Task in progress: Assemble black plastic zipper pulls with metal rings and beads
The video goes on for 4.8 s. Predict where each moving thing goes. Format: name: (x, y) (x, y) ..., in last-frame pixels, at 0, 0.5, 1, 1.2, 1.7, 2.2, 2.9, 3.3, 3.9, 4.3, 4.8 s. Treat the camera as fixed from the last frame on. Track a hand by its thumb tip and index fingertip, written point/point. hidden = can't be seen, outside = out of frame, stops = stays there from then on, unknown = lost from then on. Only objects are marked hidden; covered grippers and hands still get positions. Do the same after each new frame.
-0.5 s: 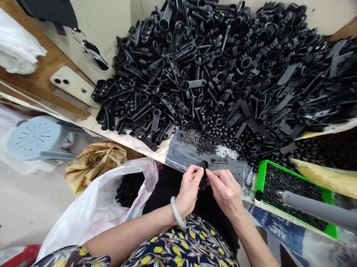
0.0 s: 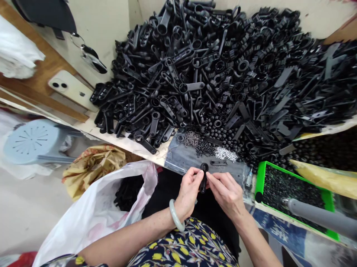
right hand: (212, 181)/(206, 174) (212, 180)/(206, 174) (214, 179)/(206, 173) (214, 179)/(207, 173) (210, 177)/(207, 173) (211, 175)/(208, 177) (211, 187)/(204, 181) (211, 179)/(208, 179) (210, 176)/(211, 180) (208, 178)/(206, 178) (211, 179)/(207, 180)

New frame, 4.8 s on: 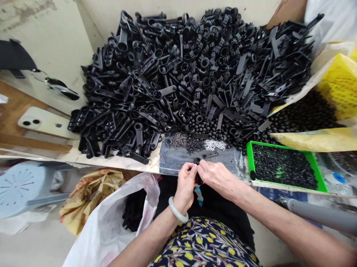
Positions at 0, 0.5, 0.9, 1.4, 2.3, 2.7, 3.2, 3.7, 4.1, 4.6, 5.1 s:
black plastic ring-ended handle piece: (198, 172) (196, 175) (194, 175) (200, 166) (205, 162) (206, 163) (205, 165) (205, 166) (210, 171) (215, 180) (215, 181)
flat black plastic cover strip: (211, 156) (211, 156) (214, 158) (220, 161) (206, 167) (207, 169) (206, 171) (207, 171) hidden hidden hidden
left hand: (199, 164)/(197, 170) (200, 165)/(196, 170) (195, 167)/(194, 171) (206, 165)/(201, 158) (208, 164)/(208, 156) (214, 161)/(210, 157) (212, 161)/(212, 160) (211, 162)/(210, 160) (218, 169)/(217, 166) (216, 188)/(219, 185) (216, 188)/(218, 186)
right hand: (206, 171)/(202, 174) (204, 176)/(198, 174) (209, 156)/(202, 154) (229, 167)/(224, 158) (215, 178)/(212, 175) (216, 180)/(212, 176) (213, 183)/(209, 180) (212, 182)/(208, 179) (219, 174)/(220, 162) (216, 185)/(207, 170) (213, 185)/(205, 171)

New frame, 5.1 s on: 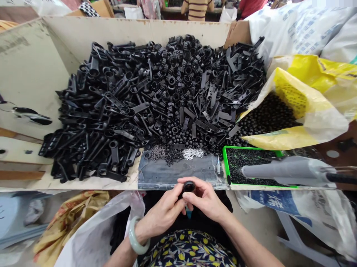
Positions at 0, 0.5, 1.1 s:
left hand: (187, 198)/(192, 195) (184, 194)/(185, 173) (187, 190)/(190, 182)
right hand: (183, 196)/(177, 182) (183, 191)/(180, 171) (189, 188)/(185, 181)

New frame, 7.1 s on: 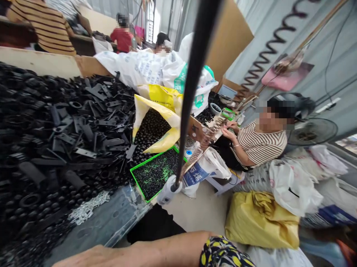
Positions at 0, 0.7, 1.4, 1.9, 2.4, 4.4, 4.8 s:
black plastic ring-ended handle piece: hidden hidden hidden (81, 253) (69, 256) hidden hidden

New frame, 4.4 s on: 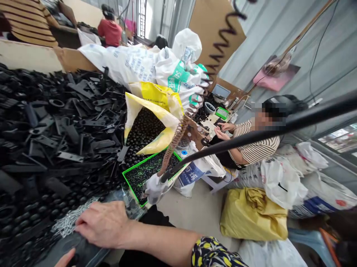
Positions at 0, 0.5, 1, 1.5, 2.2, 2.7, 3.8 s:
right hand: (62, 234)/(77, 225) (65, 232)/(78, 224) (64, 231)/(77, 224) (75, 228)/(83, 223) (85, 238)/(86, 241) (89, 240)/(88, 242) (70, 261)/outside

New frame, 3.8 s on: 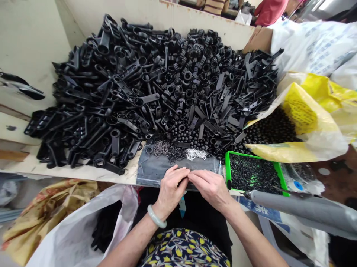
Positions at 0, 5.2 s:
black plastic ring-ended handle piece: (183, 179) (178, 186)
left hand: (187, 177)/(192, 172) (176, 179)/(176, 173)

